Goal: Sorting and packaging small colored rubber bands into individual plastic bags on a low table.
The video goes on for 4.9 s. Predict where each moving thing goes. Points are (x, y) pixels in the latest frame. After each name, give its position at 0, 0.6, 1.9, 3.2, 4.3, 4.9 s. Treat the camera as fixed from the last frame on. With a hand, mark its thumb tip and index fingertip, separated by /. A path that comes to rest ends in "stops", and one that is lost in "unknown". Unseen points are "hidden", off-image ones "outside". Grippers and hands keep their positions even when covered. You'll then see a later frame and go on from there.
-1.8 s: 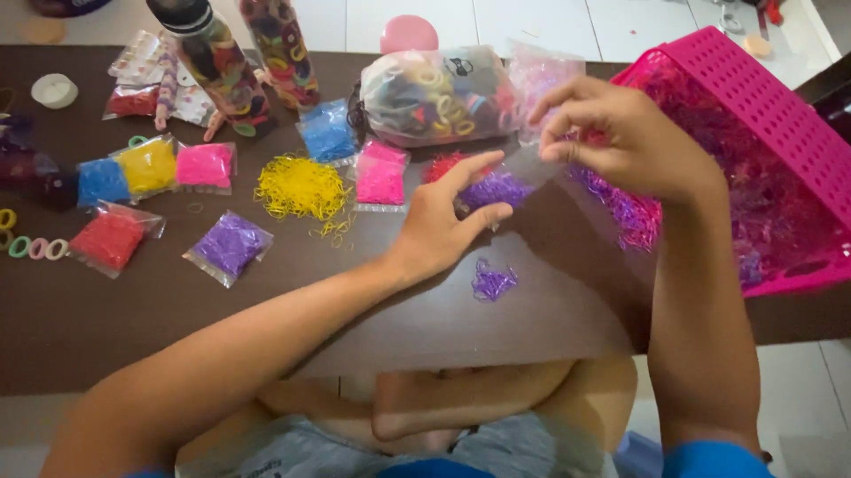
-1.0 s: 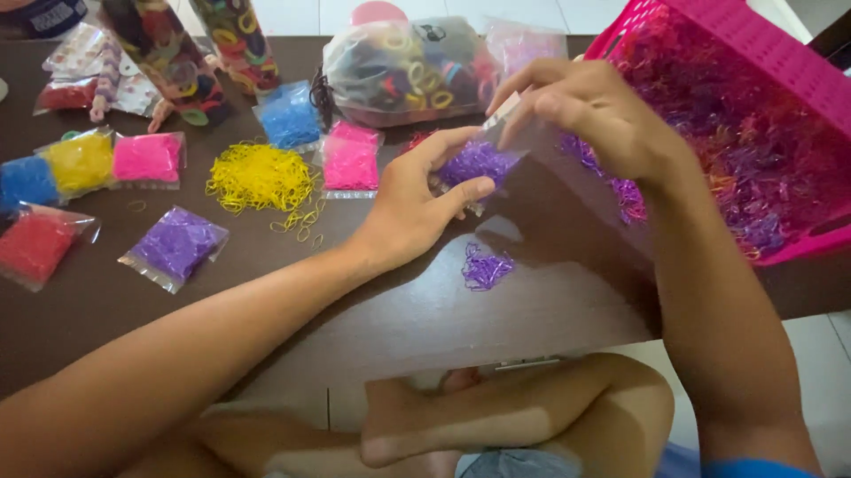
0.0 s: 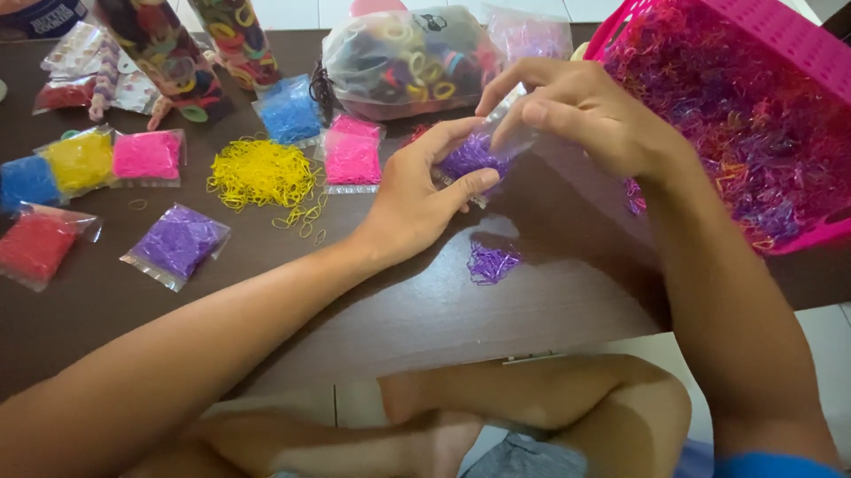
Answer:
clear plastic bag of purple rubber bands: (479, 153) (486, 154) (436, 112) (486, 167) (490, 168) (484, 172)
left hand: (492, 181)/(482, 123) (491, 186)/(486, 128) (458, 138)/(417, 71) (485, 198)/(484, 125) stops
right hand: (530, 115)/(498, 148) (534, 101)/(497, 119) (530, 267)/(501, 244) (547, 145)/(540, 126) (542, 131)/(527, 127) (555, 184)/(489, 165)

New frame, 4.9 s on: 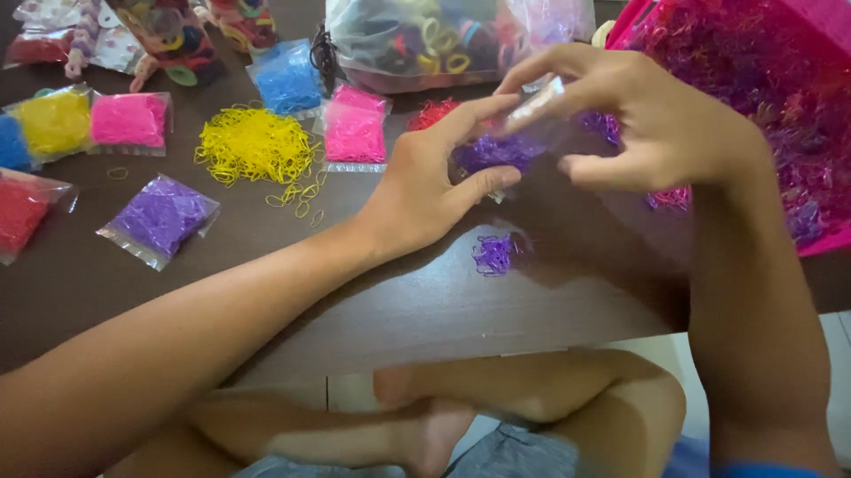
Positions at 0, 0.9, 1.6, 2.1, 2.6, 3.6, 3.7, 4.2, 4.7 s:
clear plastic bag of purple rubber bands: (503, 149) (500, 141) (495, 132) (431, 60) (446, 88) (486, 129) (487, 131) (491, 133) (491, 137)
pinch of purple rubber bands: hidden hidden hidden (493, 251) (501, 233) (573, 66) (603, 10) (552, 66) (542, 88)
left hand: (506, 179)/(512, 96) (507, 178)/(509, 92) (497, 169)/(494, 86) (449, 85)/(412, 16) (470, 117)/(435, 37) (489, 167)/(487, 85) (490, 168)/(487, 89) (490, 173)/(494, 90) (491, 175)/(496, 92)
right hand: (580, 166)/(509, 141) (586, 154)/(521, 128) (574, 130)/(516, 96) (527, 272)/(490, 236) (520, 236)/(494, 229) (574, 78)/(583, 55) (613, 10)/(641, 1) (562, 79)/(564, 62) (555, 94)/(547, 86)

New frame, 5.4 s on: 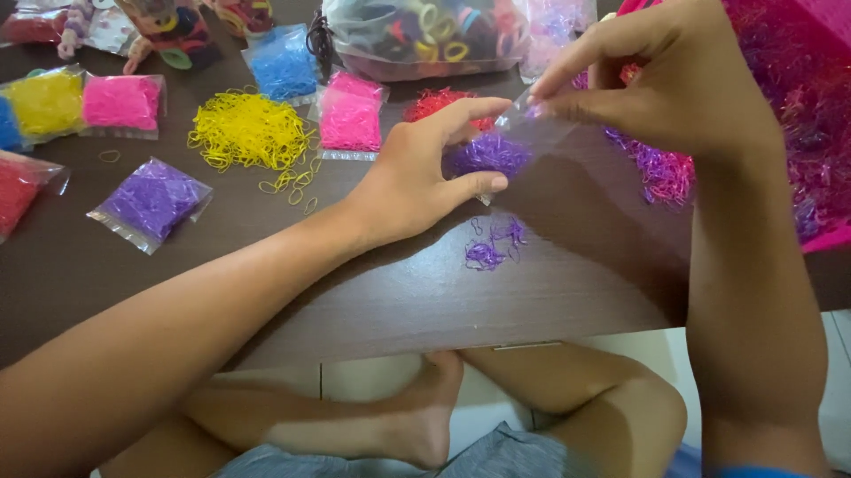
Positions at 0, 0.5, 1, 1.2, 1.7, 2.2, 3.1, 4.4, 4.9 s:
pinch of purple rubber bands: (532, 106) (514, 115) hidden hidden hidden hidden hidden hidden hidden
left hand: (494, 190)/(505, 106) (497, 190)/(507, 106) (495, 183)/(503, 101) (496, 182)/(504, 99) (494, 179)/(502, 97) (494, 184)/(500, 99) (496, 172)/(502, 119) stops
right hand: (539, 118)/(542, 89) (540, 123)/(534, 106) (567, 151)/(516, 133) (568, 152)/(510, 124) (570, 135)/(516, 124) (542, 152)/(504, 146) (548, 112)/(500, 134) (538, 128)/(491, 137) (560, 92)/(515, 107)

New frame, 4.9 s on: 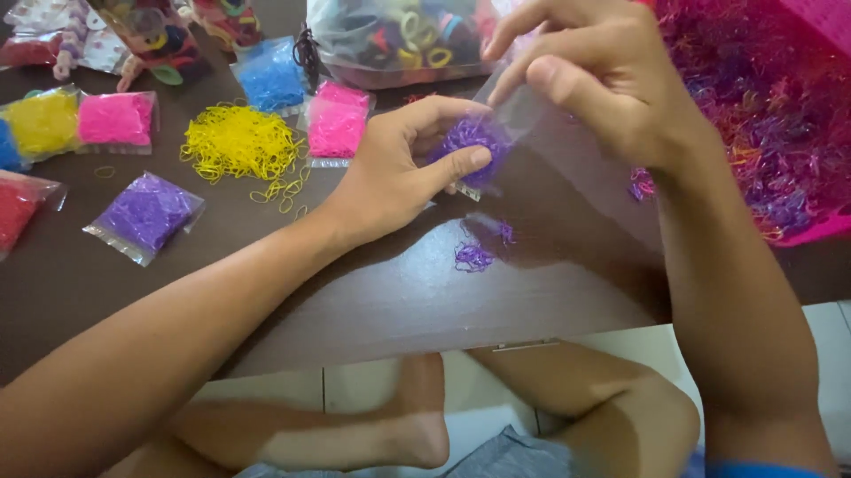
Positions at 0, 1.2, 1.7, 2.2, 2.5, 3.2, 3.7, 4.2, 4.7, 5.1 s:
clear plastic bag of purple rubber bands: (476, 141) (447, 79) (410, 45) (440, 74) (453, 104) (472, 139) (475, 150) stops
small clump of purple rubber bands: (504, 234) (504, 234) (504, 234) (502, 249) (504, 224) (517, 95) (500, 112) (489, 121) hidden hidden
left hand: (481, 163)/(489, 116) (455, 99)/(455, 39) (418, 53)/outside (449, 90)/(446, 31) (467, 129)/(465, 73) (478, 164)/(480, 103) (481, 180)/(487, 116) stops
right hand: (538, 86)/(496, 103) (538, 101)/(527, 83) (515, 217)/(464, 231) (526, 246)/(512, 242) (527, 232)/(512, 224) (532, 114)/(531, 91) (517, 120)/(511, 104) (513, 129)/(502, 112) (510, 116)/(516, 106) (540, 144)/(492, 133)

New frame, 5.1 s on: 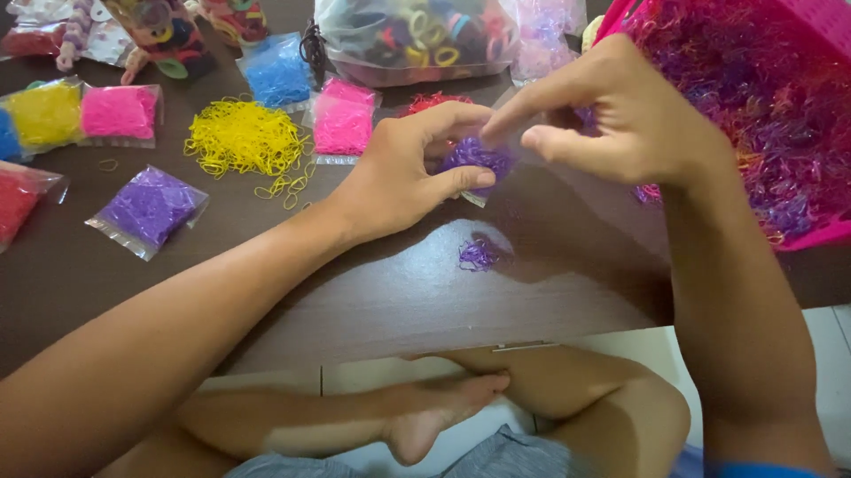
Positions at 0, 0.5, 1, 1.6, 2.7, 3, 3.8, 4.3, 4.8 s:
few purple rubber bands: hidden hidden hidden hidden (482, 235) (536, 69) (509, 99) hidden hidden
left hand: (484, 185)/(496, 122) (483, 184)/(495, 123) (486, 187)/(496, 127) (484, 180)/(494, 121) (478, 167)/(479, 108) (480, 173)/(484, 111) (485, 179)/(489, 116) stops
right hand: (546, 147)/(499, 136) (524, 147)/(494, 135) (513, 146)/(489, 144) (509, 117)/(500, 120) (495, 235)/(477, 219) (526, 75)/(548, 52) (521, 107)/(523, 83) (543, 70)/(528, 104) (521, 100)/(507, 125)

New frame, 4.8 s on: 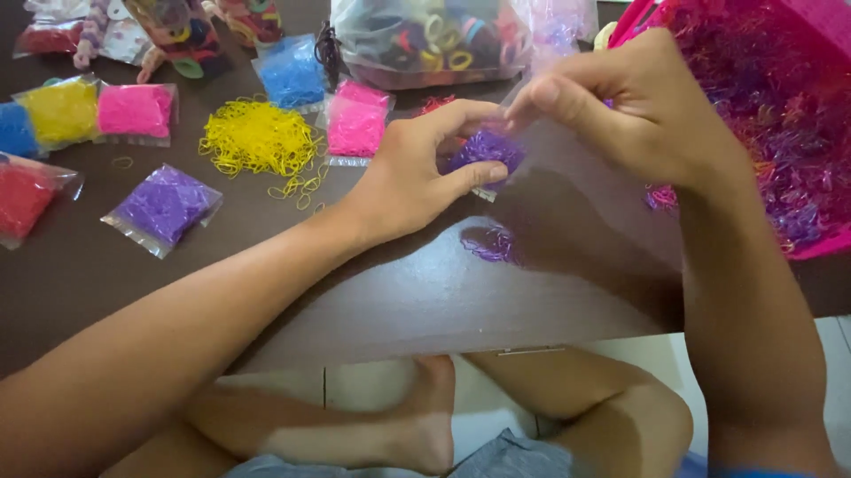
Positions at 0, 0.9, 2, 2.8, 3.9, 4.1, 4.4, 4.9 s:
clear plastic bag of purple rubber bands: (488, 151) (487, 158) (441, 67) (469, 112) (481, 150) (477, 150) (476, 159) (480, 159)
left hand: (495, 174)/(505, 116) (497, 179)/(504, 120) (455, 84)/(443, 13) (481, 141)/(479, 67) (484, 191)/(496, 106) (482, 194)/(497, 107) (479, 198)/(492, 111) (481, 199)/(495, 115)
right hand: (536, 97)/(520, 123) (532, 128)/(514, 148) (543, 220)/(518, 207) (560, 61)/(552, 48) (526, 157)/(509, 136) (514, 137)/(496, 141) (505, 138)/(487, 151) (519, 139)/(490, 143)

